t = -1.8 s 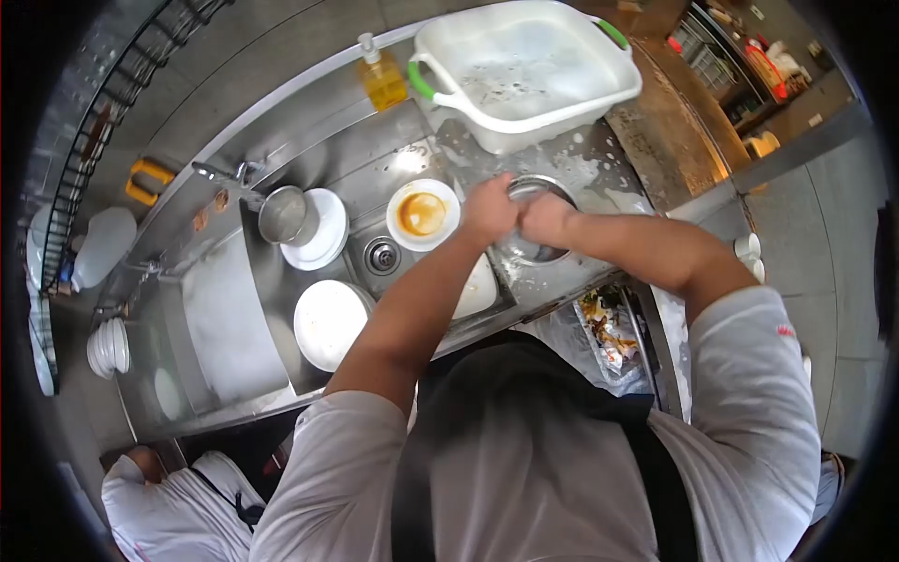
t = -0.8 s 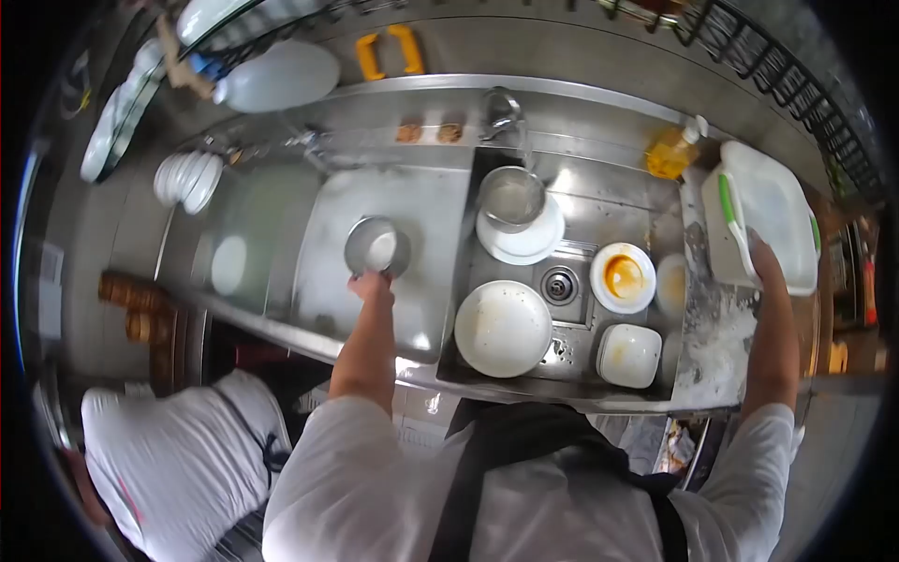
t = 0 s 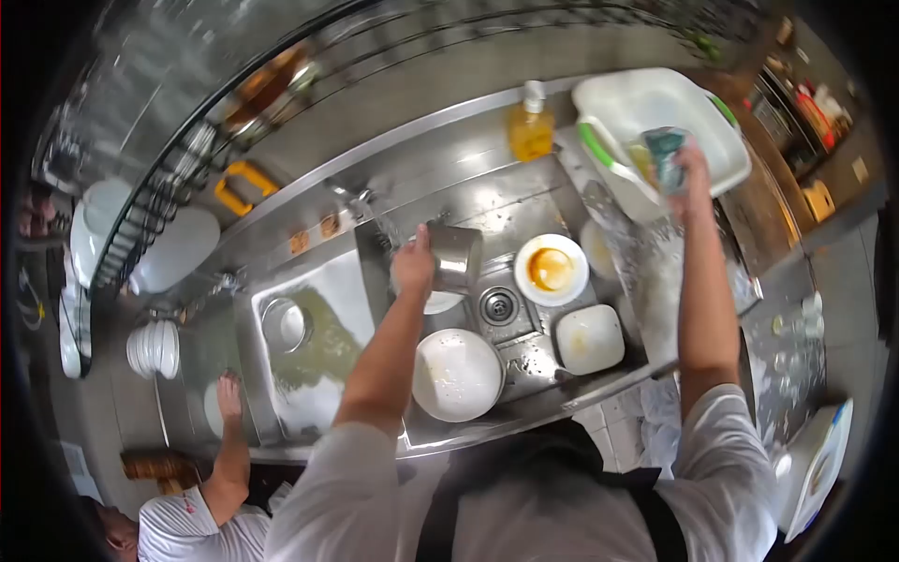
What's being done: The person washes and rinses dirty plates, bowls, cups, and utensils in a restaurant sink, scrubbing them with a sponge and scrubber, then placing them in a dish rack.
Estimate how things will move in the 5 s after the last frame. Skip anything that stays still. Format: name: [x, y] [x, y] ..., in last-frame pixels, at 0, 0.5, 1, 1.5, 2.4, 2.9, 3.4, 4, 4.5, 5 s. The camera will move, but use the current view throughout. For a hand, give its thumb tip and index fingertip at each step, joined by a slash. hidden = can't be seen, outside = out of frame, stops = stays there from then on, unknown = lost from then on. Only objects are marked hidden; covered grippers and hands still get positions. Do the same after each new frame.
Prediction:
small steel pot: [452, 259] [675, 313] [673, 308] [660, 304] [622, 283] [653, 301] [656, 294] [656, 283] [665, 306] [644, 282]
green scouring sponge: [664, 157] [712, 280] [700, 272] [689, 266] [683, 283] [690, 329] [660, 327] hidden hidden [627, 326]
left hand: [427, 227]/[433, 247] [681, 281]/[672, 311] [665, 309]/[659, 310] [673, 297]/[663, 310] [650, 268]/[650, 270] [656, 277]/[648, 265] [650, 283]/[639, 291] [652, 282]/[642, 275] [666, 294]/[671, 277] [610, 281]/[618, 257]
right hand: [671, 160]/[657, 135] [704, 289]/[702, 281] [707, 266]/[696, 269] [690, 274]/[684, 277] [685, 296]/[689, 268] [698, 338]/[697, 325] [674, 344]/[662, 331] [662, 335]/[655, 322] [674, 323]/[667, 317] [619, 314]/[611, 302]

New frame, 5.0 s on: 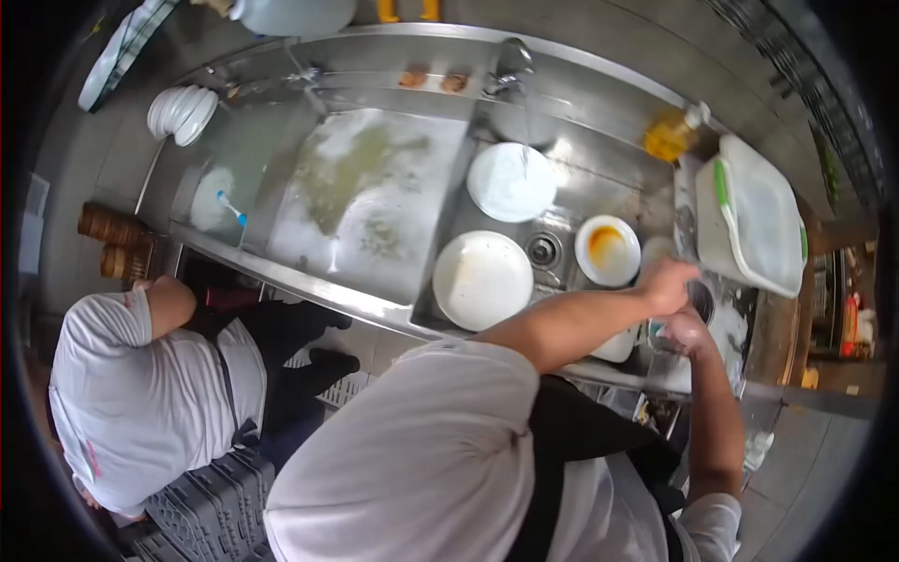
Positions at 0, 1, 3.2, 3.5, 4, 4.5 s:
small steel pot: [684, 309] [568, 132] hidden [186, 130] [260, 163] [237, 157]
green scouring sponge: [659, 332] [639, 326] hidden [568, 249] [532, 288] [541, 343]
left hand: [679, 284]/[694, 270] [539, 134]/[543, 130] unknown
right hand: [660, 317]/[656, 304] [637, 338]/[641, 329] unknown

